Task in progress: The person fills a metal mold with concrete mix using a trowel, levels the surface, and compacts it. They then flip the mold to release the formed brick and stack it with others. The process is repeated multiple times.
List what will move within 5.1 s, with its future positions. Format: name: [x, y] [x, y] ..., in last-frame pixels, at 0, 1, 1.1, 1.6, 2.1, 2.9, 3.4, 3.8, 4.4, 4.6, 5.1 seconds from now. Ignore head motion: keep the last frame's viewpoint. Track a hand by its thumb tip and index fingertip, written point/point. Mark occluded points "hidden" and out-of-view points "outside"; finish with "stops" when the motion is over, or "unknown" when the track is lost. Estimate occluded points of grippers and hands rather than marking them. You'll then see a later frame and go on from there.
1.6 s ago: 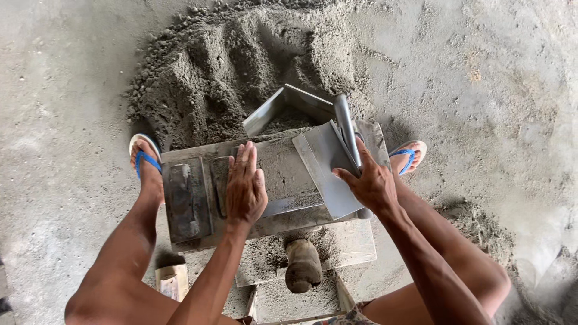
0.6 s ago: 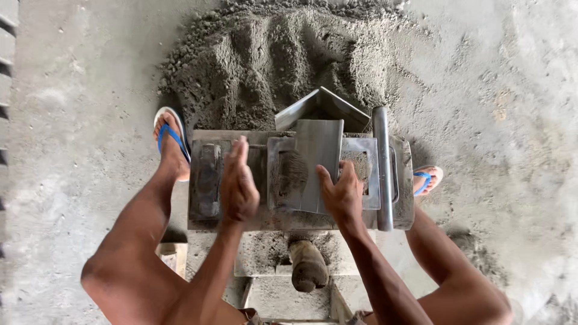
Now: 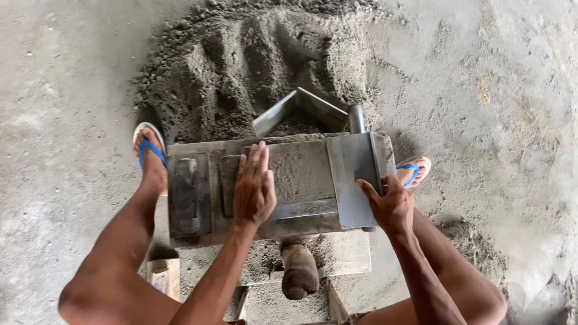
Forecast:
flat metal leveling scraper: [355, 181] [329, 187] [325, 187] [362, 180] [481, 267] [454, 262] stops
steel pipe: [359, 135] [359, 135] [359, 135] [359, 135] [359, 135] [359, 135] [359, 135] [323, 177] [319, 176] [321, 182] [323, 183]
dark press lid with block handle: [190, 195] [190, 195] [190, 195] [190, 195] [190, 195] [190, 195] [147, 204] [228, 186] [258, 185] stops
left hand: [269, 176]/[268, 151] [309, 173]/[307, 150] [334, 179]/[339, 154] [304, 157]/[320, 134] [492, 256]/[488, 238] [201, 175]/[203, 162] [158, 192]/[130, 201] [234, 208]/[220, 179] [274, 206]/[265, 181] [272, 207]/[266, 179] [285, 204]/[273, 172]
right hand: [357, 188]/[376, 190] [344, 206]/[346, 206] [319, 205]/[322, 204] [364, 203]/[376, 216] [473, 290]/[498, 278] [262, 198]/[258, 188] [313, 208]/[308, 199] [341, 198]/[324, 214] [339, 197]/[335, 198] [332, 209]/[334, 205] [312, 183]/[315, 182]

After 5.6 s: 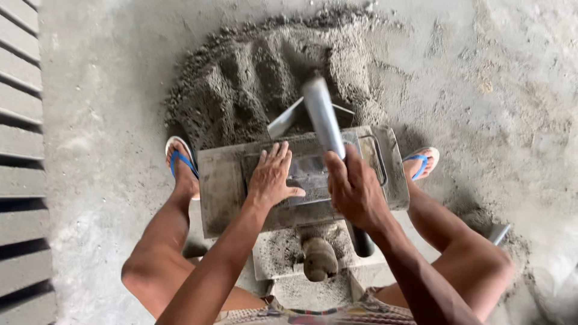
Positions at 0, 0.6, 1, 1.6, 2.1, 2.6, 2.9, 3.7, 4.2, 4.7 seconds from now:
metal brick mold with handles: [312, 172] [312, 172] [312, 172] [312, 172] [312, 172] [313, 175] [325, 204] [332, 270] [326, 256] [322, 244]
steel pipe: [338, 165] [333, 192] [333, 188] [357, 201] [393, 167] [387, 156] stops
dark press lid with block handle: [307, 170] [311, 165] [311, 165] [310, 170] [313, 171] [313, 175] [325, 203] [333, 274] stops
left hand: [306, 199]/[290, 156] [303, 193]/[291, 153] [305, 197]/[290, 156] [305, 188]/[286, 153] [237, 132]/[261, 159] [246, 158]/[248, 170] [252, 213]/[261, 227] [263, 236]/[265, 251] [275, 246]/[277, 244] [302, 252]/[303, 256]
right hand: [331, 160]/[331, 174] [318, 171]/[319, 193] [325, 172]/[322, 190] [346, 180]/[338, 202] [384, 166]/[398, 166] [366, 140]/[362, 145] [359, 151]/[355, 148] [403, 240]/[395, 249] [381, 240]/[371, 244] [403, 260]/[394, 245]

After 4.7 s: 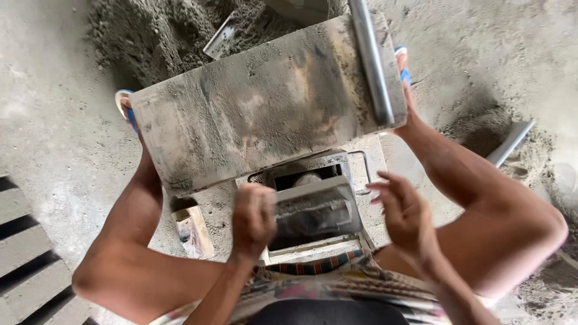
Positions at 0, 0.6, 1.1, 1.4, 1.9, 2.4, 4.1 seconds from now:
dark press lid with block handle: [312, 219] [309, 218] [182, 134] [172, 134] [170, 125] stops
fresh concrete brick: [312, 194] [312, 194] [312, 194] [312, 194] [318, 216] [259, 142] hidden
left hand: [269, 201]/[274, 204] [329, 239]/[315, 207] [197, 138]/[170, 135] [190, 131]/[150, 133] [252, 208]/[259, 206] [156, 150]/[202, 139] unknown
right hand: [389, 194]/[379, 177] [357, 241]/[361, 211] [178, 122]/[158, 107] [187, 121]/[168, 97] [377, 179]/[359, 189] [317, 90]/[298, 103] outside

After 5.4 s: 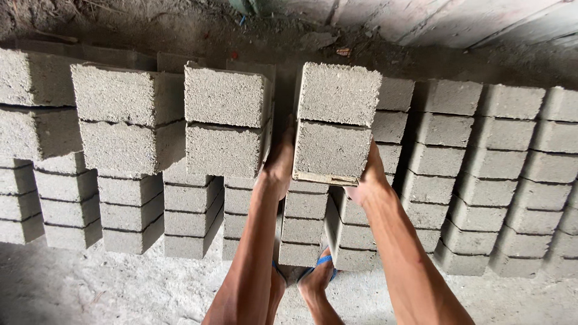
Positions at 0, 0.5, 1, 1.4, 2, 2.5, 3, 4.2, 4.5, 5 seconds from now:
fresh concrete brick: [331, 151] [330, 152] [324, 139] [324, 139] hidden hidden hidden hidden hidden hidden
black rectangular base plate: [326, 180] [323, 186] outside outside outside outside outside outside stops
left hand: [294, 133]/[294, 129] [306, 182]/[287, 158] outside outside outside outside outside outside outside outside
right hand: [362, 139]/[349, 130] [358, 170]/[345, 162] outside unknown

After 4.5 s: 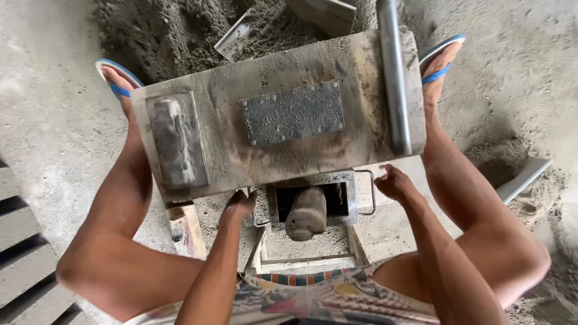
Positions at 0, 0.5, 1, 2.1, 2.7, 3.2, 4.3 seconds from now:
metal brick mold with handles: [312, 200] [318, 226] [300, 131] [300, 115] stops
light metal scoop plate: [235, 37] [235, 37] [235, 37] [264, 0] [206, 44] [230, 20] outside
darker metal scoop plate: [325, 14] [325, 14] [325, 14] outside [312, 13] [296, 16] outside
left hand: [261, 202]/[248, 211] [247, 225]/[246, 226] [192, 129]/[206, 143] [259, 21]/[259, 27] [200, 67]/[198, 69] [231, 46]/[233, 55] [222, 56]/[221, 45]
right hand: [377, 190]/[378, 176] [379, 212]/[387, 214] [399, 89]/[382, 92] outside [315, 17]/[324, 24] [293, 21]/[290, 39] outside/[338, 13]

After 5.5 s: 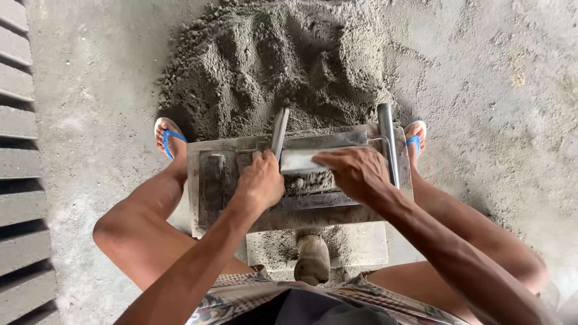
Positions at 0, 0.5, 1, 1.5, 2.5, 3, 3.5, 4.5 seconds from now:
metal brick mold with handles: [318, 176] [318, 176] [318, 176] [318, 176] [316, 173] [319, 162] stops
light metal scoop plate: [280, 135] [283, 135] [319, 142] [248, 107] [295, 108] stops
darker metal scoop plate: [309, 162] [354, 152] [321, 194] [380, 97] [344, 93] stops
wooden tamper block: hidden hidden hidden [195, 271] [195, 271] [195, 271] [189, 269] [337, 157]
left hand: [278, 180]/[270, 165] [274, 172]/[273, 158] [286, 159]/[308, 144] [240, 123]/[240, 116] [245, 147]/[246, 151] [135, 204]/[128, 193] [202, 262]/[188, 256] [362, 179]/[346, 154]
right hand: [342, 158]/[320, 158] [388, 188]/[369, 171] [372, 191]/[363, 187] [382, 108]/[396, 108] [388, 151]/[392, 167] [121, 157]/[143, 158] [145, 248]/[153, 245] [379, 154]/[395, 154]

